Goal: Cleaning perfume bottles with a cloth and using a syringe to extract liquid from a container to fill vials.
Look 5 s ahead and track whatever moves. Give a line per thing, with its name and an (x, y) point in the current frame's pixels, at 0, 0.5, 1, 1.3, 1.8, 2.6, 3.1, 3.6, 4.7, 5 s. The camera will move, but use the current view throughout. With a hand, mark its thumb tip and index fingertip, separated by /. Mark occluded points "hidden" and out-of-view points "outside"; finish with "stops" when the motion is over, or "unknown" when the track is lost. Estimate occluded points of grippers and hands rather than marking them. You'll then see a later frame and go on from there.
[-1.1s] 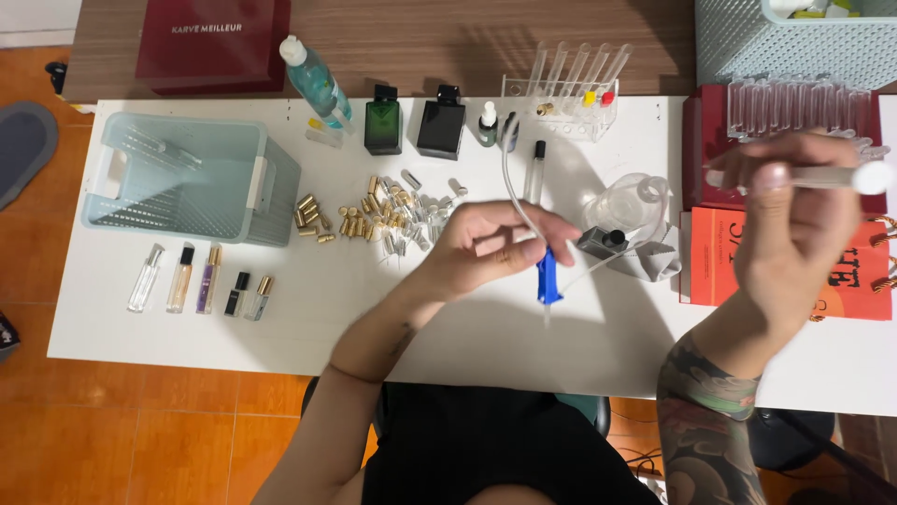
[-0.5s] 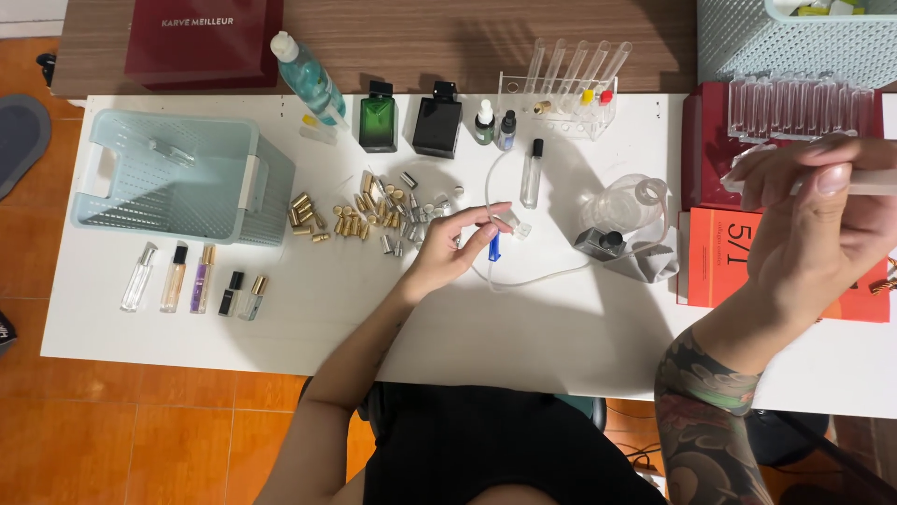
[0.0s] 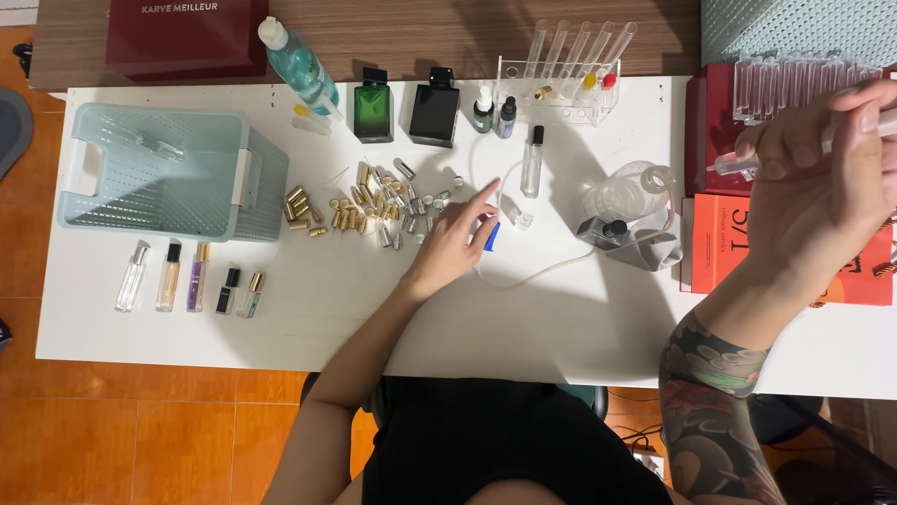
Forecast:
clear plastic syringe: (806, 143) (815, 149) (788, 134) (759, 132) (742, 130) (764, 152) (771, 155) (764, 160) (680, 188) (676, 186)
small clear glass vial: (514, 213) (514, 213) (519, 230) (516, 229) (528, 228) (545, 197) (568, 211) (573, 218) stops
left hand: (495, 223)/(490, 176) (522, 255)/(519, 219) (524, 240)/(515, 220) (521, 237)/(507, 220) (527, 238)/(513, 220) (540, 214)/(539, 179) (559, 234)/(563, 199) (564, 238)/(566, 204) (581, 249)/(577, 213) (579, 248)/(575, 212)
right hand: (755, 273)/(715, 273) outside/(790, 144) outside/(805, 187) (873, 106)/(778, 173) (838, 98)/(765, 161) (865, 117)/(785, 183) (858, 119)/(800, 175) (853, 125)/(800, 177) (752, 148)/(715, 205) (731, 154)/(705, 187)

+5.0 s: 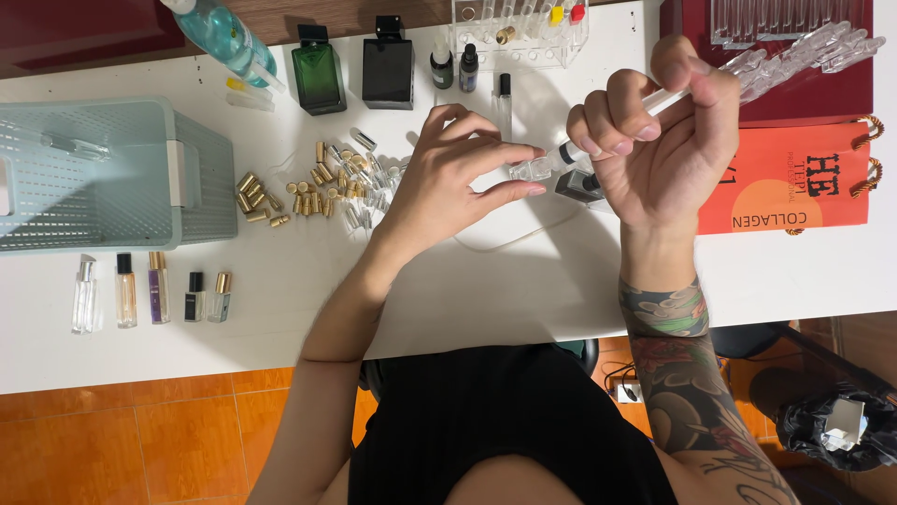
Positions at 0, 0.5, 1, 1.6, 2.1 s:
clear plastic syringe: (638, 112) (602, 126) (721, 64) (747, 71) (753, 70)
small clear glass vial: (528, 170) (518, 169) (458, 183) (450, 157) (450, 157)
left hand: (539, 194)/(531, 155) (526, 191)/(522, 156) (473, 190)/(467, 170) (465, 182)/(457, 127) (430, 79)/(426, 81)
right hand: (696, 68)/(669, 110) (654, 83)/(648, 86) (767, 63)/(774, 6) (775, 40)/(745, 6) (832, 48)/(764, 13)

